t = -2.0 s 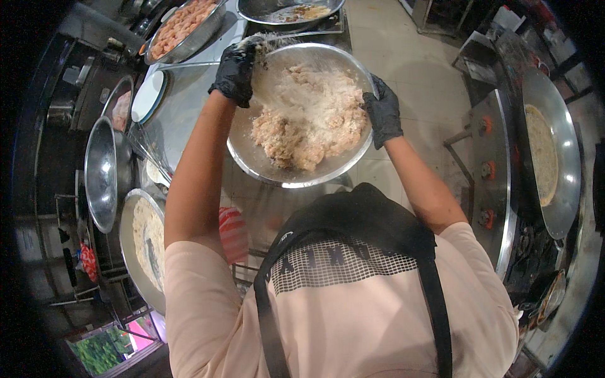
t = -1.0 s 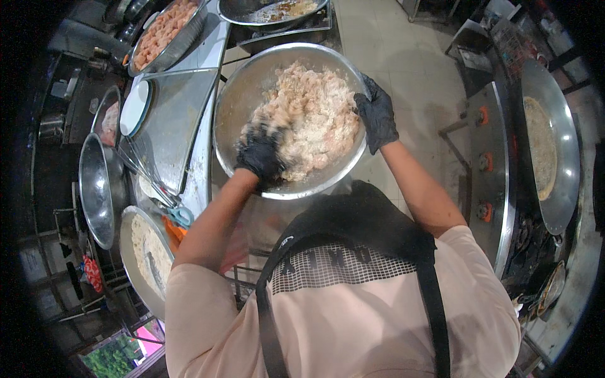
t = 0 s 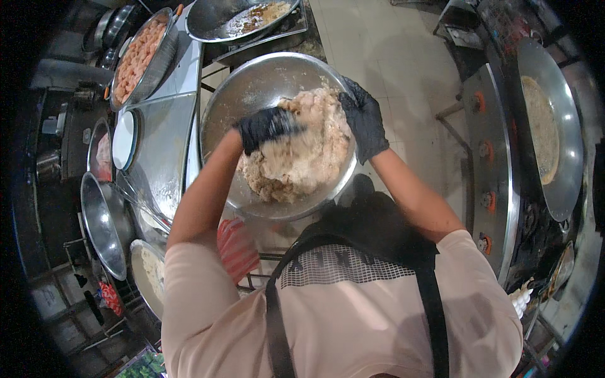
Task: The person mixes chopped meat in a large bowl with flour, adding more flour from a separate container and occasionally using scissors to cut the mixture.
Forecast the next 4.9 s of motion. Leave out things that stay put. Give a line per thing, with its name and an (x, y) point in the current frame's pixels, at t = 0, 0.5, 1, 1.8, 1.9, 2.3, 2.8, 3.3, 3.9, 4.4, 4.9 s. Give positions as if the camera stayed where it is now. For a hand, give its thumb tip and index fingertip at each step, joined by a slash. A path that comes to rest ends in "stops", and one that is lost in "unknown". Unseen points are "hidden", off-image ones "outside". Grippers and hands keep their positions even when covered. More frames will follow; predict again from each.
left hand: (295, 137)/(301, 122) (274, 140)/(267, 110) (264, 106)/(270, 95) (297, 120)/(284, 91) (305, 117)/(290, 89) (266, 152)/(266, 133) (171, 256)/(163, 244) (180, 268)/(173, 262) (134, 268)/(135, 257) (267, 109)/(266, 99) (269, 112)/(270, 112)
right hand: (342, 96)/(343, 83) (341, 98)/(339, 83) (345, 126)/(354, 103) (347, 117)/(350, 90) (347, 116)/(349, 90) (352, 113)/(351, 87) (353, 112)/(354, 86) (351, 112)/(353, 87) (351, 117)/(354, 89) stops

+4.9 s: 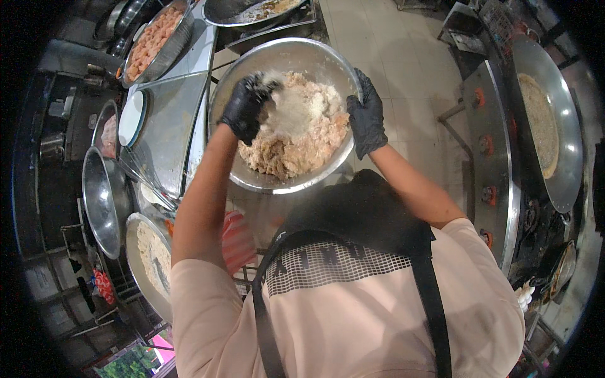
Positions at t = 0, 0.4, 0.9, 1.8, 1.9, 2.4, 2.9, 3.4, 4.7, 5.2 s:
left hand: (277, 88)/(277, 89) (293, 171)/(292, 142) (268, 121)/(265, 112) (341, 137)/(338, 111) (327, 151)/(329, 122) (326, 117)/(320, 87) (262, 141)/(258, 125) (195, 289)/(184, 271) (243, 106)/(249, 92) (250, 60)/(257, 57)

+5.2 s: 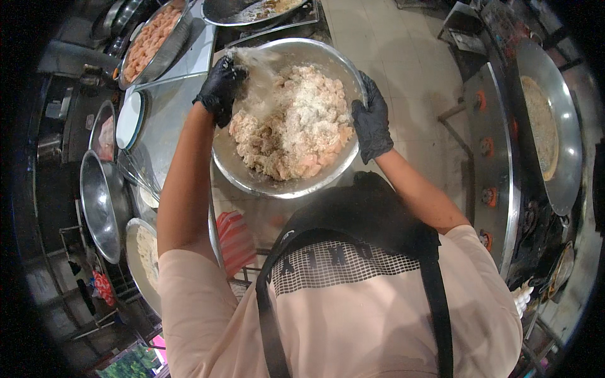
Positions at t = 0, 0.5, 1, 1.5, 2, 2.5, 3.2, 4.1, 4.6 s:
floured chopped meat: (292, 124) (299, 123) (297, 125) (299, 119) (305, 121) (296, 120) (297, 122) (300, 118) (299, 114)
left hand: (251, 62)/(258, 59) (276, 87)/(270, 79) (303, 155)/(299, 119) (270, 123)/(262, 104) (305, 79)/(302, 76) (290, 157)/(282, 117) (247, 107)/(255, 100) (296, 160)/(284, 113) (277, 153)/(285, 125)
right hand: (358, 104)/(360, 77) (357, 101)/(358, 77) (357, 100)/(358, 79) (354, 91)/(357, 73) (351, 84)/(350, 75) (348, 93)/(347, 78) (347, 78)/(345, 68) (349, 81)/(348, 69) (352, 81)/(351, 68)

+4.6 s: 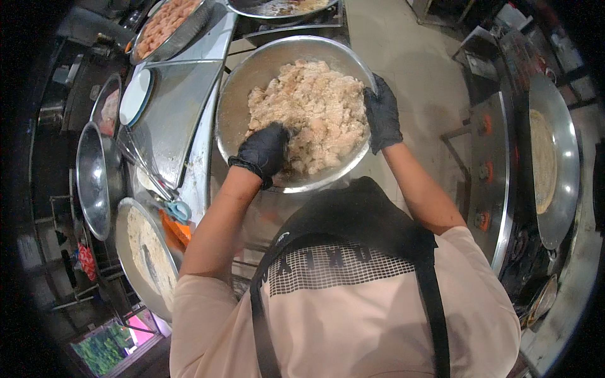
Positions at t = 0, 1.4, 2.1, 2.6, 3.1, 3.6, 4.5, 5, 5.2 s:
left hand: (281, 152)/(293, 126) (154, 231)/(151, 226) (219, 97)/(221, 83) (260, 56)/(267, 58) (298, 76)/(293, 78) (294, 164)/(295, 123) (286, 74)/(290, 76) (300, 131)/(308, 123) (273, 165)/(284, 126)

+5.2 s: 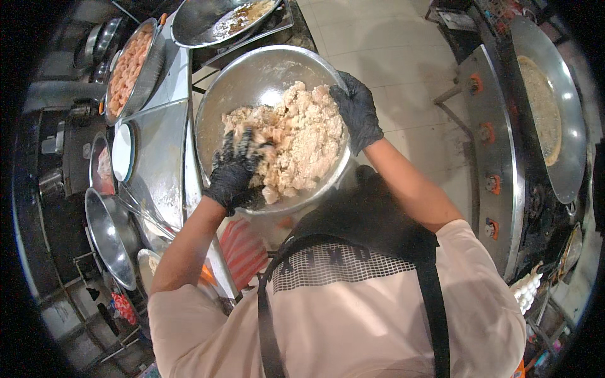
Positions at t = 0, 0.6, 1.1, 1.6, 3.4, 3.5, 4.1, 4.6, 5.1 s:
left hand: (266, 186)/(265, 144) (255, 105)/(262, 88) (309, 122)/(302, 115) (265, 148)/(234, 118) (140, 247)/(143, 232) (144, 230)/(149, 215) (214, 78)/(220, 78) (272, 103)/(265, 98) (264, 125)/(249, 97)

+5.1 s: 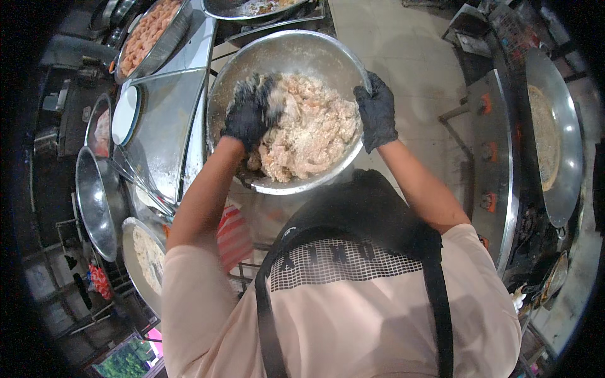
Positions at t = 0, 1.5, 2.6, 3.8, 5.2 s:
large steel mixing bowl: (288, 112) (290, 110) (287, 107) (298, 104) (302, 99)
floured chopped meat: (302, 126) (305, 118) (302, 106) (311, 114) (317, 105)
left hand: (281, 106)/(272, 76) (283, 101)/(271, 71) (248, 120)/(250, 111) (266, 100)/(281, 106) (290, 74)/(300, 74)
right hand: (359, 90)/(358, 78) (358, 86)/(356, 78) (356, 94)/(359, 86) (366, 74)/(364, 69) (377, 79)/(371, 77)

